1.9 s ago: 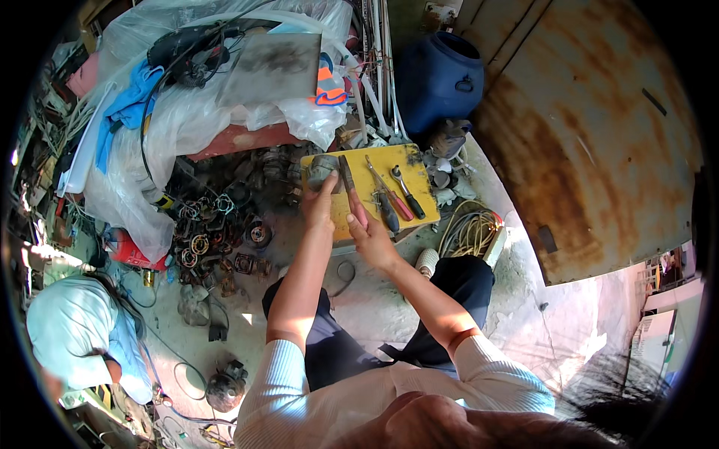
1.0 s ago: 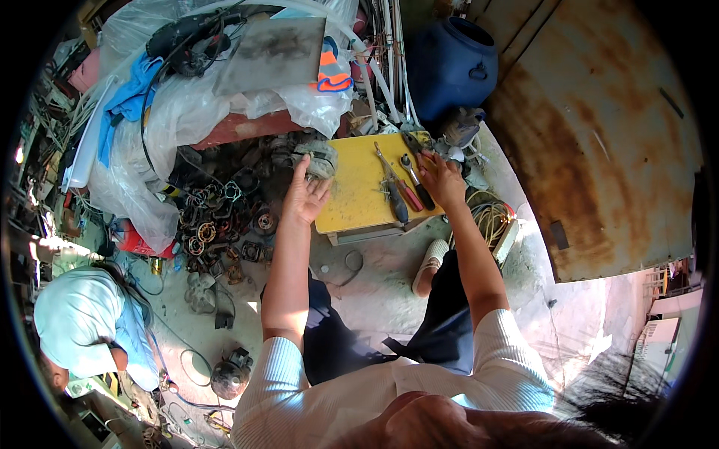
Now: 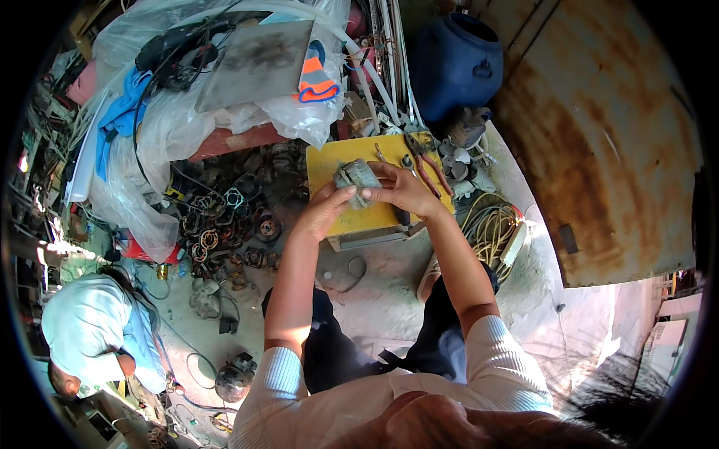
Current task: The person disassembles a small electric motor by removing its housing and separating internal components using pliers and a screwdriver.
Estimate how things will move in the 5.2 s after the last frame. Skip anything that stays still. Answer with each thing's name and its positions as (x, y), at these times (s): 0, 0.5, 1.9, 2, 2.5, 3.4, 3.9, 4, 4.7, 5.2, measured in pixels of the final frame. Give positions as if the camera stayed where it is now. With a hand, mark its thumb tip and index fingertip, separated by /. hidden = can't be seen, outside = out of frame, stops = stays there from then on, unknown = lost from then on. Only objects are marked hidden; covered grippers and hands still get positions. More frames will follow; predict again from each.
motor stator with copper windings: (358, 180) (361, 183) (406, 154) (410, 152) (418, 152) (410, 164) (404, 165) (402, 165) (377, 185) (372, 194)
square metal motor end cover: (367, 175) (371, 183) (413, 169) (417, 167) (424, 167) (410, 168) (405, 168) (403, 168) (387, 182) (383, 191)
motor rotor with shaft: hidden hidden (362, 177) (364, 176) (362, 174) (349, 185) stops
left hand: (352, 188)/(354, 173) (354, 199)/(353, 177) (354, 190)/(351, 168) (357, 191)/(351, 167) (364, 192)/(339, 160) (342, 216)/(321, 174) (345, 219)/(320, 168) (345, 209)/(319, 162) (388, 213)/(370, 156) (384, 219)/(370, 167)
right hand: (367, 192)/(371, 166) (363, 207)/(364, 174) (428, 142)/(402, 151) (432, 140)/(406, 149) (443, 141)/(414, 149) (440, 148)/(396, 156) (431, 148)/(392, 160) (429, 148)/(392, 160) (382, 189)/(378, 175) (382, 196)/(374, 189)

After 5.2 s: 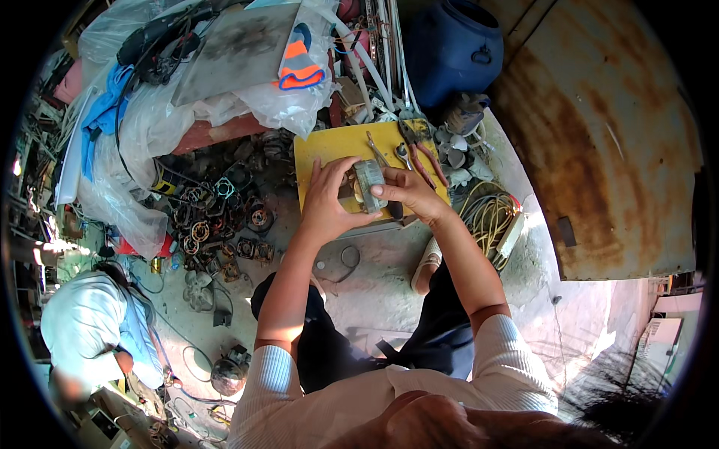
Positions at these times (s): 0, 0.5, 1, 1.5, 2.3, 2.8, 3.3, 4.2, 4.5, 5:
motor stator with copper windings: (363, 185) (356, 188) (348, 188) (344, 227) (341, 238) (339, 225) (338, 203) (348, 209) (328, 194) (275, 183)
square metal motor end cover: (374, 183) (382, 183) (388, 183) (392, 225) (385, 243) (392, 220) (381, 202) (383, 205) (388, 201) (402, 201)
left hand: (375, 212)/(360, 157) (374, 214)/(353, 159) (363, 215)/(344, 160) (338, 260)/(347, 193) (333, 265)/(345, 207) (324, 243)/(344, 191) (335, 217)/(334, 171) (347, 231)/(338, 174) (292, 195)/(314, 171) (241, 188)/(266, 175)
right hand: (373, 188)/(365, 180) (385, 184)/(374, 183) (399, 163)/(381, 163) (401, 223)/(377, 210) (398, 266)/(379, 222) (408, 212)/(376, 204) (387, 216)/(375, 181) (388, 196)/(372, 196) (402, 191)/(375, 188) (408, 209)/(387, 182)

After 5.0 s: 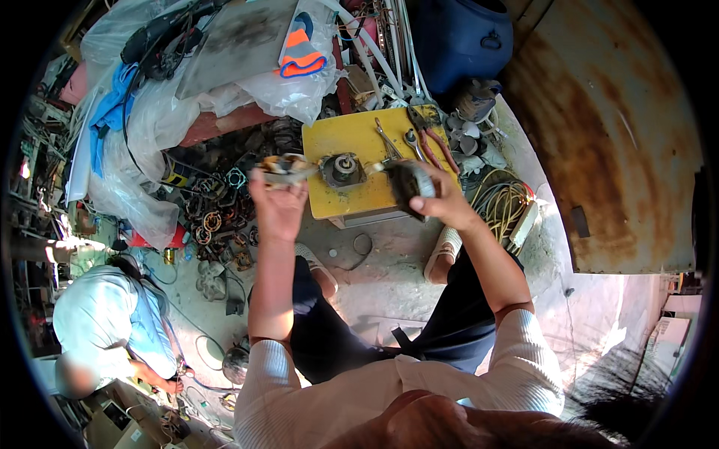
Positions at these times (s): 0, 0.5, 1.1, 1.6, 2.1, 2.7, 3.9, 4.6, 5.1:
red-handled pliers: (428, 135) (428, 135) (428, 135) (428, 135) (428, 135) (428, 135) (459, 107) (387, 290) (392, 318)
motor stator with copper windings: (283, 171) (276, 176) (299, 221) (256, 264) hidden hidden hidden hidden hidden
square metal motor end cover: (411, 187) (438, 166) (446, 149) (442, 147) (430, 144) (363, 176) (343, 192) (360, 274) (365, 297)
left hand: (249, 177)/(275, 164) (251, 174)/(271, 165) (311, 242)/(272, 182) (231, 259)/(248, 253) (271, 187)/(262, 164) (361, 199)/(343, 149) (363, 222)/(333, 161) (371, 305)/(352, 237) (377, 325)/(359, 268)
right hand: (417, 195)/(396, 168) (443, 166)/(426, 146) (462, 144)/(442, 136) (454, 138)/(431, 132) (470, 130)/(405, 128) (406, 163)/(362, 181) (447, 128)/(439, 129) (401, 327)/(387, 314) (398, 345)/(387, 338)

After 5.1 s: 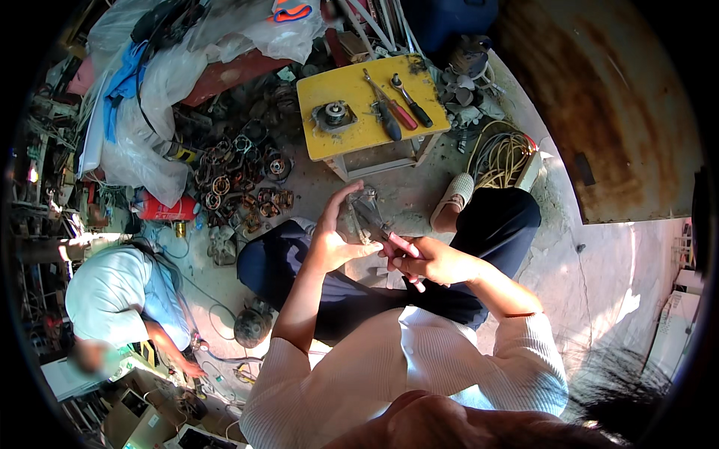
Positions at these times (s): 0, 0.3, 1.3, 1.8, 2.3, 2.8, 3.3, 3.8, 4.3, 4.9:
red-handled pliers: (390, 237) (386, 236) (402, 218) (397, 217) (408, 200) (459, 132) (463, 134) (426, 74) stops
square metal motor end cover: (362, 216) (355, 219) (329, 198) (316, 198) (317, 189) (343, 76) (338, 72) stops
ribbed metal motor end cover: (334, 117) (334, 117) (334, 117) (334, 117) (334, 117) (334, 117) (334, 117) (336, 121) (341, 150) (368, 182)
motor rotor with shaft: (335, 110) (335, 110) (335, 110) (335, 110) (335, 110) (335, 110) (335, 110) (339, 115) (344, 145) (380, 182)
left hand: (376, 246)/(354, 185) (377, 245)/(358, 189) (344, 211)/(328, 174) (313, 218)/(316, 170) (315, 212)/(310, 164) (359, 88)/(327, 67) (334, 127)/(306, 97) (342, 140)/(314, 110) (352, 171)/(318, 134) (374, 202)/(362, 156)
right hand: (397, 264)/(388, 261) (393, 264)/(385, 261) (399, 227)/(397, 227) (399, 230)/(390, 216) (404, 213)/(397, 203) (450, 140)/(449, 131) (452, 146)/(454, 139) (424, 86)/(432, 82) (398, 130)/(398, 108) (375, 190)/(366, 178)

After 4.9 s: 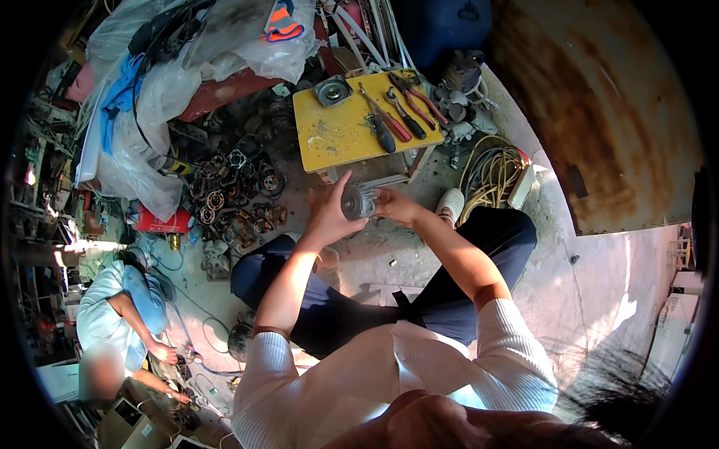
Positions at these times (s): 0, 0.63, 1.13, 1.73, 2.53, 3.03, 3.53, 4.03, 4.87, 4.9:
ribbed metal motor end cover: (357, 202) (353, 204) (343, 201) (337, 213) (353, 239) (357, 263) (358, 288) (364, 289) (303, 205) (301, 203)
motor rotor with shaft: (370, 202) (360, 200) (354, 199) (351, 214) hidden hidden hidden hidden (410, 188) (409, 187)
left hand: (363, 222)/(351, 176) (359, 210)/(349, 190) (346, 206)/(352, 183) (349, 232)/(348, 186) (368, 273)/(358, 205) (374, 291)/(367, 227) (370, 313)/(367, 256) (377, 307)/(373, 256) (323, 225)/(305, 176) (322, 222)/(304, 173)
right hand: (365, 210)/(356, 197) (360, 204)/(357, 205) (356, 214)/(351, 188) (360, 231)/(350, 201) (364, 257)/(366, 239) (360, 279)/(370, 258) (367, 299)/(372, 281) (383, 305)/(375, 266) (401, 210)/(405, 185) (401, 207)/(404, 181)

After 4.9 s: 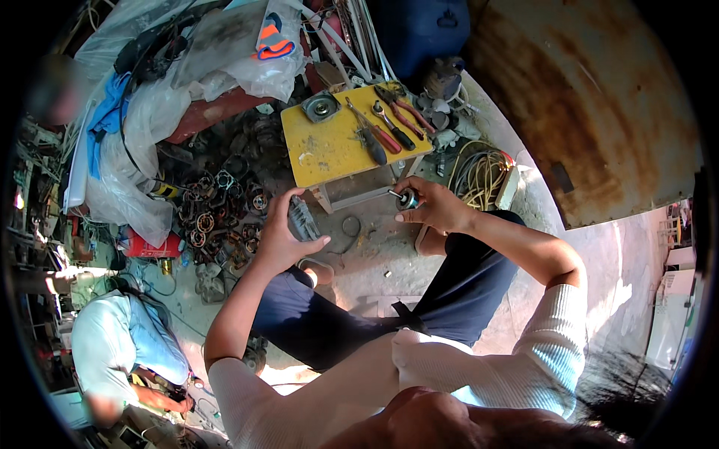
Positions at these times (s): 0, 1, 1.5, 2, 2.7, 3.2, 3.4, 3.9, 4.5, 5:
black-handled screwdriver: (370, 139) (370, 139) (370, 139) (370, 139) (370, 139) (376, 127) (384, 120) (349, 148) (349, 151) (352, 154)
ribbed metal motor end cover: (302, 221) (266, 159) (264, 154) (263, 153) (296, 144) (304, 141) (299, 142) (284, 151) (284, 152) (290, 155)
motor rotor with shaft: (407, 199) (249, 8) (262, 12) (257, 18) stops
left hand: (322, 239)/(301, 190) (247, 166)/(266, 143) (242, 161)/(261, 143) (242, 158)/(263, 140) (265, 148)/(292, 133) (276, 140)/(302, 131) (270, 141)/(298, 132) (250, 153)/(286, 137) (265, 162)/(281, 138) (293, 162)/(284, 134)
right hand: (399, 219)/(399, 193) (243, 24)/outside (254, 19)/(260, 1) (346, 60)/(352, 46) (372, 151)/(381, 138) (378, 128)/(379, 129) (389, 115)/(379, 126) (370, 163)/(359, 147) (370, 165)/(357, 149) (375, 169)/(360, 152)

